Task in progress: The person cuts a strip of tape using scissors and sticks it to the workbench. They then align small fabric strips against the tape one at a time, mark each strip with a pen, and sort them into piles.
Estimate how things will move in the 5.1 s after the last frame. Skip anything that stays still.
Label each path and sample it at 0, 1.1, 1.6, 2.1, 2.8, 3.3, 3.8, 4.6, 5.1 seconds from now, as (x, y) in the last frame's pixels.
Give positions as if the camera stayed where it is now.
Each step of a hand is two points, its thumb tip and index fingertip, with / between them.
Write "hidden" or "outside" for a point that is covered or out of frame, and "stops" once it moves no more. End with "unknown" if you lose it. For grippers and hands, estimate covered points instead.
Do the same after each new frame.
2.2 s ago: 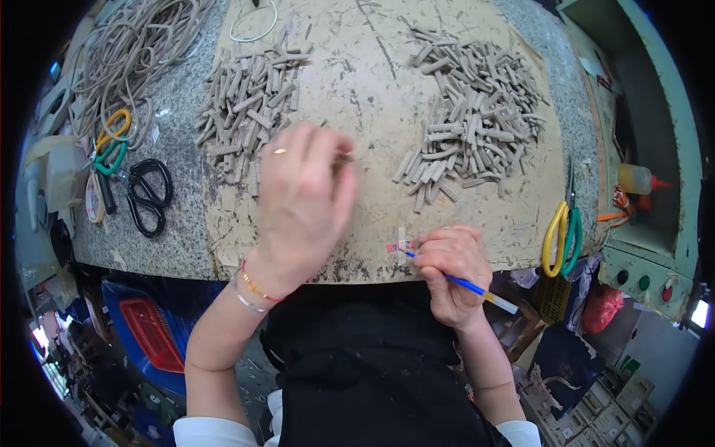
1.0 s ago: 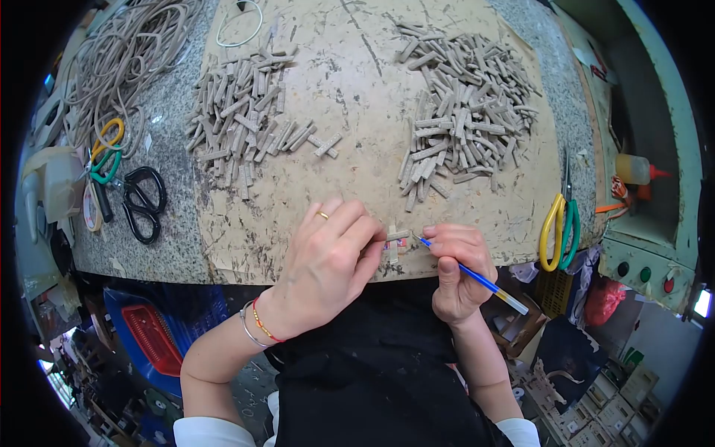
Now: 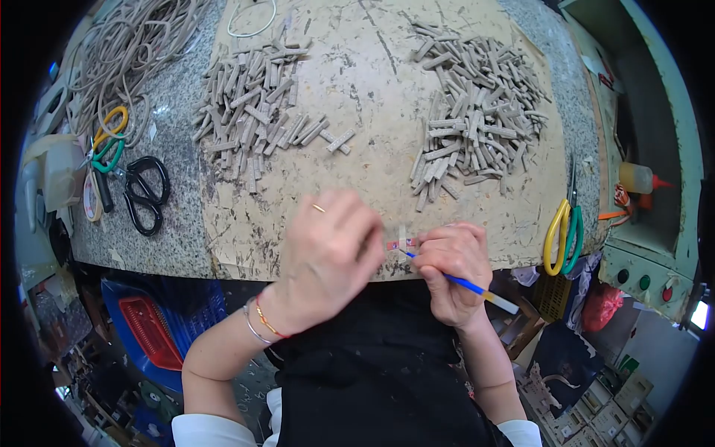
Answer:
blue pen: (460, 282) (465, 278) (465, 277) (460, 282) (472, 280) (474, 280) (470, 274) (465, 281) (485, 279)
small grey fabric strip: hidden (402, 237) (403, 234) (400, 237) hidden hidden (350, 153) stops
left hand: (367, 228)/(370, 224) (386, 245)/(388, 241) (385, 238)/(387, 233) (379, 245)/(380, 240) (416, 181)/(416, 173) (401, 195)/(399, 192) (383, 242)/(385, 237) (350, 197)/(348, 193) (391, 216)/(393, 207)
right hand: (408, 263)/(418, 260) (415, 254)/(423, 247) (416, 252)/(425, 247) (408, 258)/(419, 252) (422, 263)/(430, 262) (432, 258)/(435, 255) (421, 249)/(428, 244) (414, 262)/(425, 262) (440, 258)/(443, 253)

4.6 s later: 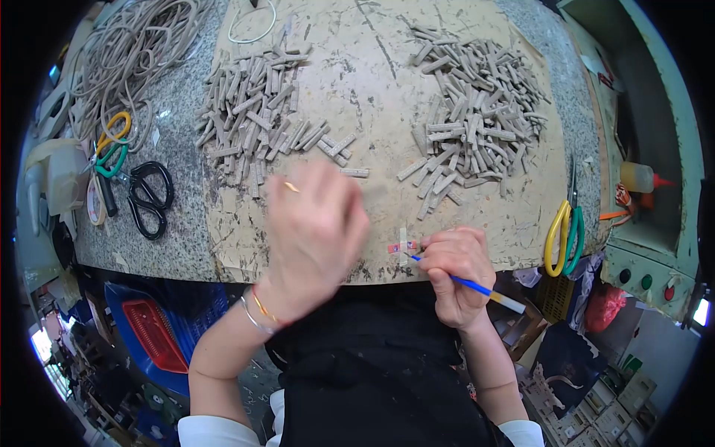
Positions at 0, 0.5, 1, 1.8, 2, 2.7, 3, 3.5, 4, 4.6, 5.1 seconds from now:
blue pen: (465, 283) (485, 281) (466, 278) (467, 282) (470, 286) (476, 278) (468, 282) (459, 281) (464, 282) (481, 282) (467, 282)
small grey fabric strip: hidden (414, 224) (406, 238) (373, 183) (372, 181) (367, 175) stops
small grey fabric strip: hidden hidden hidden hidden hidden (406, 241) (403, 239) (401, 240) hidden hidden (371, 178)
small grey fabric strip: hidden hidden hidden hidden hidden hidden hidden hidden hidden (417, 217) (404, 239)
left hand: (351, 201)/(349, 197) (392, 220)/(394, 211) (385, 244)/(389, 236) (361, 189)/(358, 182) (430, 191)/(430, 184) (384, 245)/(388, 239) (384, 244)/(383, 240) (379, 248)/(381, 242) (361, 207)/(355, 204) (399, 217)/(405, 210) (384, 245)/(390, 239)
right hand: (415, 265)/(425, 265) (440, 260)/(443, 255) (418, 256)/(427, 252) (416, 267)/(425, 265) (418, 267)/(426, 263) (430, 257)/(435, 251) (419, 257)/(428, 251) (412, 255)/(421, 252) (412, 268)/(421, 264) (439, 263)/(442, 257) (419, 258)/(428, 249)

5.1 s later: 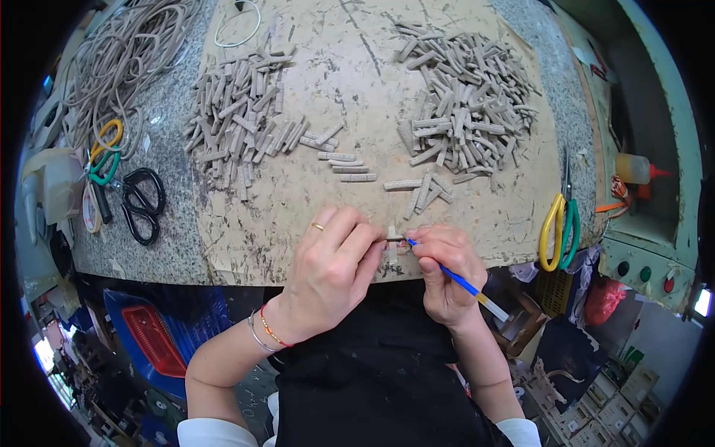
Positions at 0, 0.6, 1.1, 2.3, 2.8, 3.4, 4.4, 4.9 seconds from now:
blue pen: (458, 279) (450, 282) (441, 284) (450, 281) (441, 284) (474, 284) (449, 279) (444, 281)
small grey fabric strip: (393, 237) (390, 239) (389, 239) (292, 148) stops
small grey fabric strip: (403, 184) (403, 184) (403, 184) (389, 238) (390, 238) (324, 153) stops
small grey fabric strip: hidden hidden hidden (410, 213) (410, 213) (400, 234) (389, 239) (390, 238)
right hand: (408, 256)/(416, 247) (400, 258)/(408, 249) (393, 262)/(400, 260) (401, 254)/(410, 248) (391, 261)/(399, 256) (429, 266)/(433, 262) (402, 253)/(409, 248) (394, 260)/(402, 258)

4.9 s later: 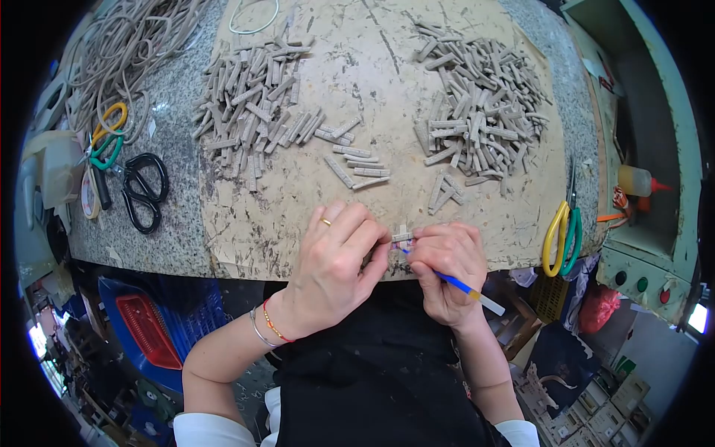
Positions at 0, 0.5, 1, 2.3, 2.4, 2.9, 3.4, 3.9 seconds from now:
blue pen: (454, 282) (482, 286) (480, 282) (475, 293) (482, 292) (481, 287) (461, 283) (447, 286)
small grey fabric strip: hidden hidden (414, 238) (372, 175) stops
small grey fabric strip: hidden hidden (453, 210) (453, 210) (452, 213) (408, 230) (406, 238) (402, 237)
left hand: (376, 244)/(381, 241) (432, 196)/(428, 191) (386, 244)/(391, 237) (436, 213)/(440, 206) (433, 208)/(435, 203) (386, 240)/(386, 234) (384, 243)/(384, 239) (379, 245)/(381, 241)
right hand: (405, 259)/(414, 257) (437, 262)/(441, 260) (433, 258)/(441, 252) (428, 271)/(433, 272) (435, 272)/(439, 269) (434, 263)/(440, 260) (415, 253)/(423, 249) (405, 257)/(414, 256)

